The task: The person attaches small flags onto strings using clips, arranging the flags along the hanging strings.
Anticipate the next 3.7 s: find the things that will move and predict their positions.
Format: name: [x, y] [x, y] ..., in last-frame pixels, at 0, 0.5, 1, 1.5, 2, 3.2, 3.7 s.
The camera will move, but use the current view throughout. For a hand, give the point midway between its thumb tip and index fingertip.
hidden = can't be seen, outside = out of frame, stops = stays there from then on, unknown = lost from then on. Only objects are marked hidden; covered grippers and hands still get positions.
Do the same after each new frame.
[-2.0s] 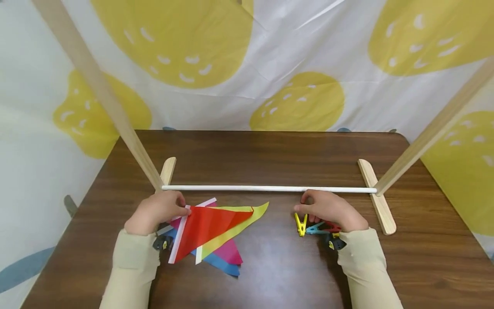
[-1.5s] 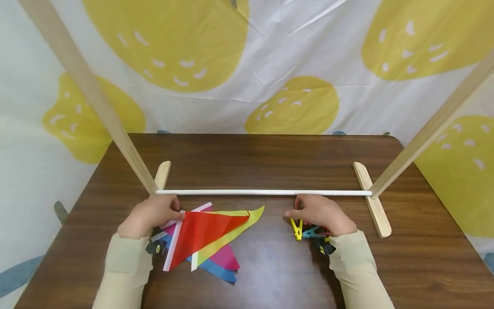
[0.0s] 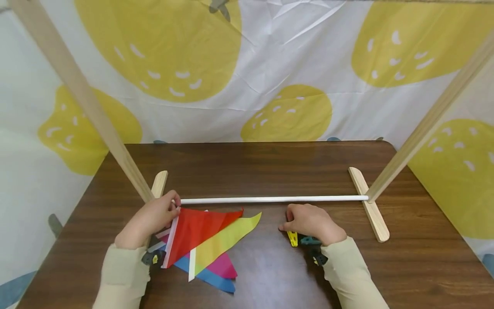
red pennant flag: [196, 229] [198, 227] [199, 222] [204, 216] [200, 204] [185, 189] [183, 191]
yellow clothespin: [293, 238] [292, 232] [291, 228] [291, 228] [290, 227] [286, 200] [284, 193]
left hand: [188, 206] [191, 207] [191, 204] [190, 200] [188, 193] [174, 180] [173, 180]
right hand: [286, 222] [288, 219] [287, 215] [288, 216] [289, 214] [289, 199] [288, 196]

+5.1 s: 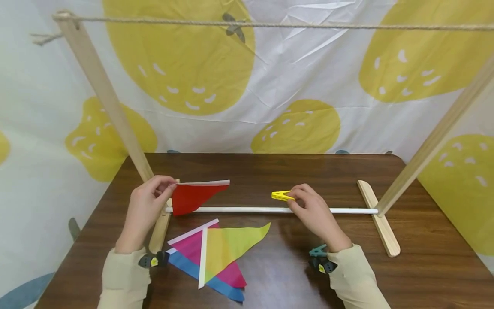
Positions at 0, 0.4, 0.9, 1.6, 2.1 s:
red pennant flag: [194, 195] [193, 195] [197, 197] [186, 187] [174, 174]
yellow clothespin: [283, 196] [279, 193] [276, 185] [272, 172] [267, 166]
left hand: [183, 184] [182, 182] [182, 183] [172, 173] [162, 162]
right hand: [287, 197] [285, 196] [283, 189] [280, 176] [276, 171]

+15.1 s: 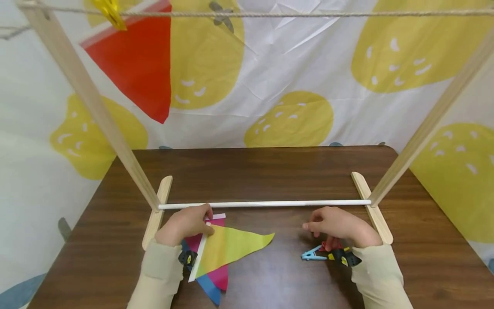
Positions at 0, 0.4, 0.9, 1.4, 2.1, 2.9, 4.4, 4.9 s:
yellow pennant flag: [226, 245] [224, 248] [224, 246] [221, 247] [217, 251] [229, 230] [243, 227] [234, 217]
pink pennant flag: [218, 274] [211, 275] [216, 263] stops
blue pennant flag: [205, 283] [198, 284] [196, 275] stops
red clothespin: [329, 244] [320, 239] [308, 225] [310, 221] [309, 212] stops
left hand: [218, 221] [218, 221] [219, 221] [220, 218] [219, 219] [223, 211] [230, 209] [229, 206]
right hand: [308, 225] [307, 225] [304, 224] [303, 219] [304, 214] [309, 206] [313, 206] [313, 207]

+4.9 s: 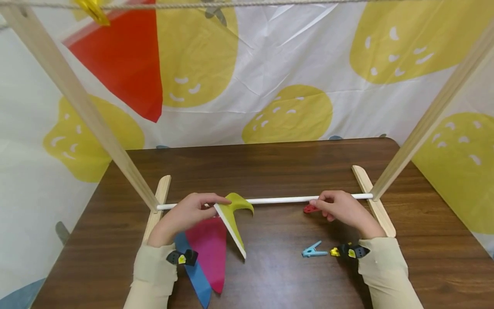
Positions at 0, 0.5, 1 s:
left hand: [228, 204] [228, 207] [223, 195]

